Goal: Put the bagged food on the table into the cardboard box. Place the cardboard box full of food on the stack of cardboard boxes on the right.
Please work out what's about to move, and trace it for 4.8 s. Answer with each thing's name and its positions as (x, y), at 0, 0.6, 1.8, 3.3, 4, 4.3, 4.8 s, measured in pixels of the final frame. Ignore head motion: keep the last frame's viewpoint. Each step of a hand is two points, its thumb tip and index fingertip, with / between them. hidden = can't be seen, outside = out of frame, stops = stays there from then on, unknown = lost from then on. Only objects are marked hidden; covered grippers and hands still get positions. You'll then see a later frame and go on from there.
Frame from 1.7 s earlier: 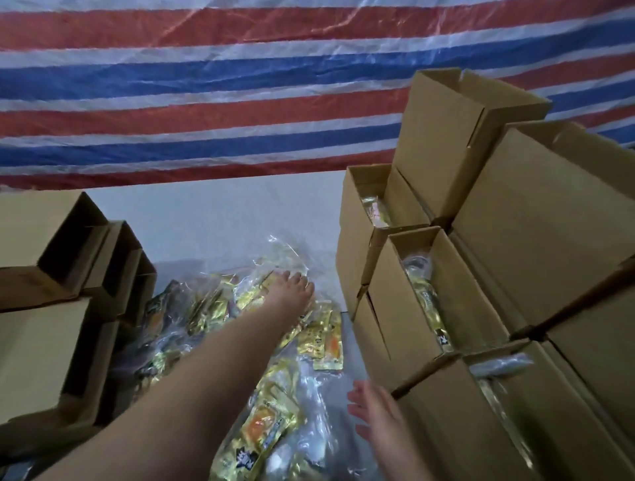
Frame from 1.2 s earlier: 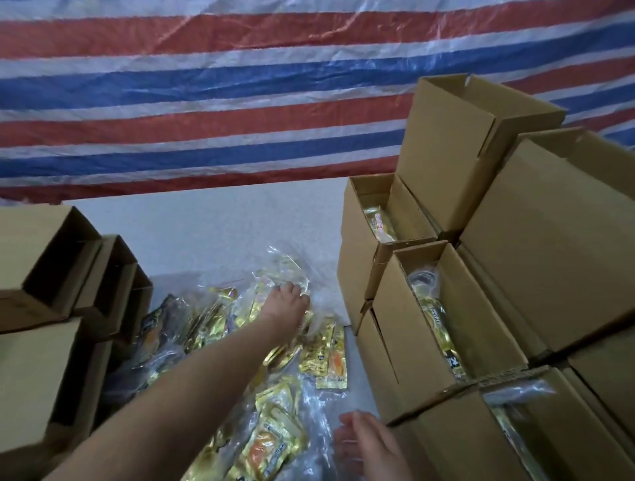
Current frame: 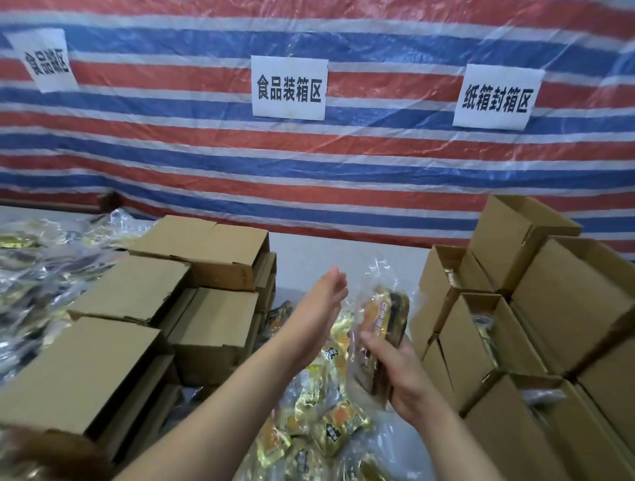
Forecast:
clear bag of gold snack packets: (380, 342) (380, 414) outside outside (410, 409) (434, 398) outside
small brown cardboard box: hidden outside outside outside (406, 419) (436, 404) outside
left hand: (337, 271)/(345, 277) (299, 468)/(302, 472) (295, 476)/outside (300, 473)/outside (375, 377)/(355, 359) (424, 365)/(394, 339) outside/(490, 456)
right hand: (352, 337)/(353, 327) (356, 420)/(355, 391) outside outside (446, 398)/(442, 402) (474, 392)/(471, 390) outside

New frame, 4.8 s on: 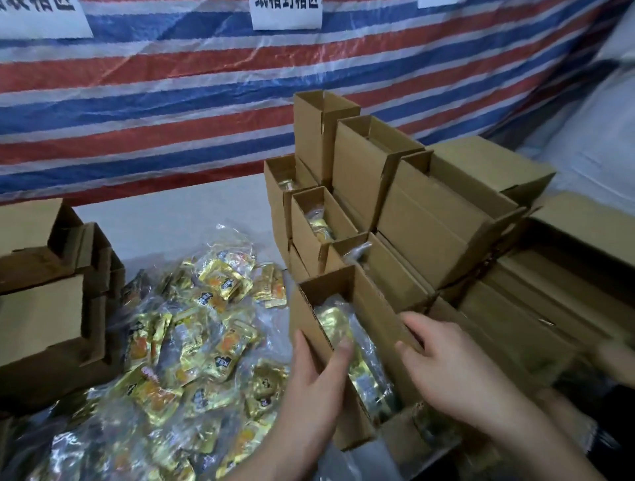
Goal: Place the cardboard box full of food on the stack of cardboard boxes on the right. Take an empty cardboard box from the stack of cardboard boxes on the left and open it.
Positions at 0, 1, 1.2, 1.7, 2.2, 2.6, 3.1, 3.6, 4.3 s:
clear bag of gold snack packets: (354, 355) (438, 367) (440, 361) (435, 347) hidden hidden hidden hidden hidden
small brown cardboard box: (352, 352) (435, 370) (435, 364) (436, 359) (407, 383) hidden hidden hidden hidden
small brown cardboard box: (32, 240) (32, 240) (32, 240) (32, 240) (32, 240) (32, 240) (32, 240) (5, 230) (57, 202)
left hand: (344, 328)/(306, 306) (436, 366)/(385, 349) (448, 367)/(402, 344) (464, 358)/(410, 346) (339, 340)/(330, 331) (149, 334)/(152, 326) (22, 289)/outside (73, 239)/(34, 224) (3, 171)/(23, 165)
right hand: (395, 340)/(390, 331) (476, 367)/(467, 343) (484, 370)/(473, 341) (475, 366)/(475, 347) (364, 315)/(360, 306) (202, 302)/(192, 286) (80, 280)/(89, 245) (85, 211)/(100, 188) (86, 148)/(91, 112)

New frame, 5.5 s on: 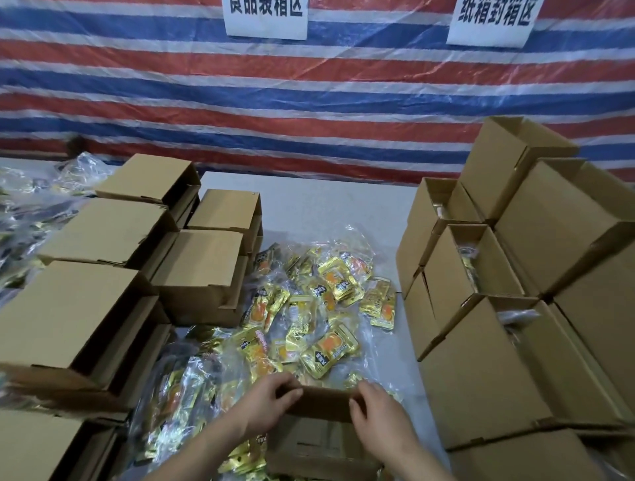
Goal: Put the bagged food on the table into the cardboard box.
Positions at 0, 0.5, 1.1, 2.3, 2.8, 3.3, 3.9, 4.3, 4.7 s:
clear bag of gold snack packets: (378, 300) (378, 300) (382, 288) (377, 248) (382, 280) (307, 380) (304, 440) (300, 443) (312, 445)
left hand: (302, 390)/(303, 395) (350, 314)/(343, 316) (397, 314)/(376, 280) (379, 268)/(370, 223) (317, 311)/(310, 280) (281, 386)/(287, 388) (292, 387)/(294, 404) stops
right hand: (347, 395)/(350, 396) (356, 361)/(362, 359) (409, 311)/(405, 316) (362, 227)/(358, 236) (373, 256)/(364, 257) (303, 417)/(296, 376) (325, 451)/(306, 429) (294, 439)/(294, 442) (307, 430)/(312, 446)

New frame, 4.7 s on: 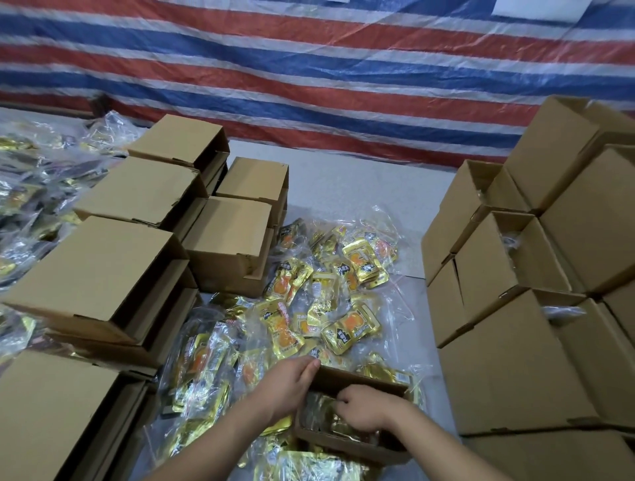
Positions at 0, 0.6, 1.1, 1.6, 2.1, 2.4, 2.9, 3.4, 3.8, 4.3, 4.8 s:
small brown cardboard box: (352, 417) (354, 415) (348, 387) (348, 387) (348, 387) (348, 387) (348, 387) (348, 387) (350, 417) (348, 419) (351, 413)
clear bag of gold snack packets: (335, 417) (348, 421) (348, 421) (348, 421) (348, 421) (348, 421) (348, 421) (348, 421) (348, 421) hidden hidden
clear bag of gold snack packets: (364, 261) (364, 261) (364, 261) (371, 258) (403, 265) (417, 238) (413, 226) (438, 252) (388, 311) (322, 394) (327, 407)
left hand: (318, 359)/(319, 375) (320, 361)/(323, 376) (367, 273)/(357, 268) (384, 267)/(354, 247) (407, 274)/(389, 249) (421, 252)/(404, 203) (425, 202)/(408, 179) (393, 243)/(372, 210) (313, 377)/(315, 363) (308, 381)/(313, 359) (313, 365)/(317, 366)
right hand: (331, 402)/(334, 417) (348, 367)/(355, 386) (414, 286)/(410, 293) (427, 301)/(424, 295) (434, 274)/(429, 276) (459, 223)/(436, 234) (434, 186)/(377, 198) (428, 234)/(393, 235) (366, 343)/(369, 311) (317, 415)/(310, 389) (333, 427)/(325, 383)

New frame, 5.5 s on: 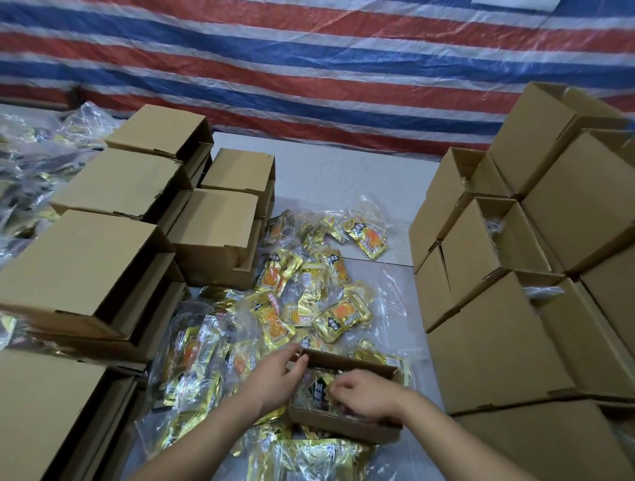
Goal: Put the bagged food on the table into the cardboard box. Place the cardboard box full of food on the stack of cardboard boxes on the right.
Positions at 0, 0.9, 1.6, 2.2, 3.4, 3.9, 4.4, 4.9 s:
small brown cardboard box: (345, 397) (346, 398) (357, 363) (393, 290) (516, 124) (508, 138) stops
clear bag of gold snack packets: (322, 392) (345, 396) (362, 360) (398, 296) (527, 106) (524, 118) (525, 111) hidden
left hand: (306, 356)/(309, 352) (307, 355)/(308, 346) (337, 312)/(323, 302) (388, 287)/(367, 273) (509, 100)/(503, 112) (508, 110)/(488, 127) (518, 89)/(486, 109) (410, 102)/(405, 120)
right hand: (330, 384)/(333, 404) (344, 346)/(344, 323) (376, 338)/(376, 345) (417, 295)/(414, 295) (544, 104)/(545, 102) (538, 110)/(544, 105) (541, 99)/(546, 97) (444, 105)/(444, 96)

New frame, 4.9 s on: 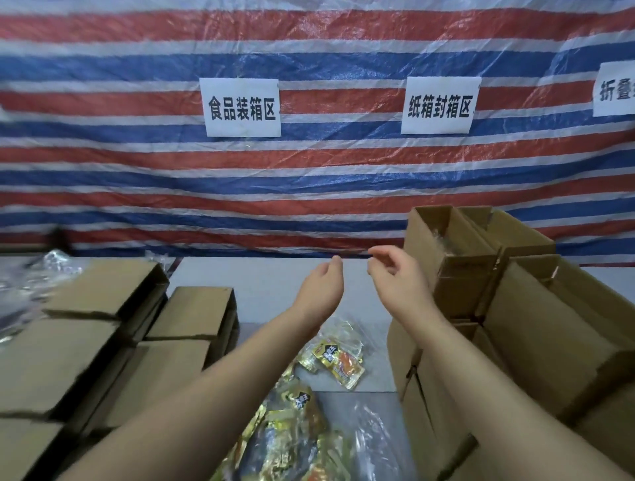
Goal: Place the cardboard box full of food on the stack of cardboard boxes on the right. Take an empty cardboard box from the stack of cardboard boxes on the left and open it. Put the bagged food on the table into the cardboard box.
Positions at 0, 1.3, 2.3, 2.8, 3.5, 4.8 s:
small brown cardboard box: (28, 451) outside outside outside outside outside
clear bag of gold snack packets: (329, 461) (329, 461) (329, 461) (329, 461) (329, 461) (315, 452)
left hand: (335, 256)/(339, 265) outside outside outside (324, 441)/(316, 422) (330, 447)/(334, 408)
right hand: (368, 256)/(366, 248) outside/(58, 428) outside outside (358, 467)/outside (324, 406)/(291, 409)

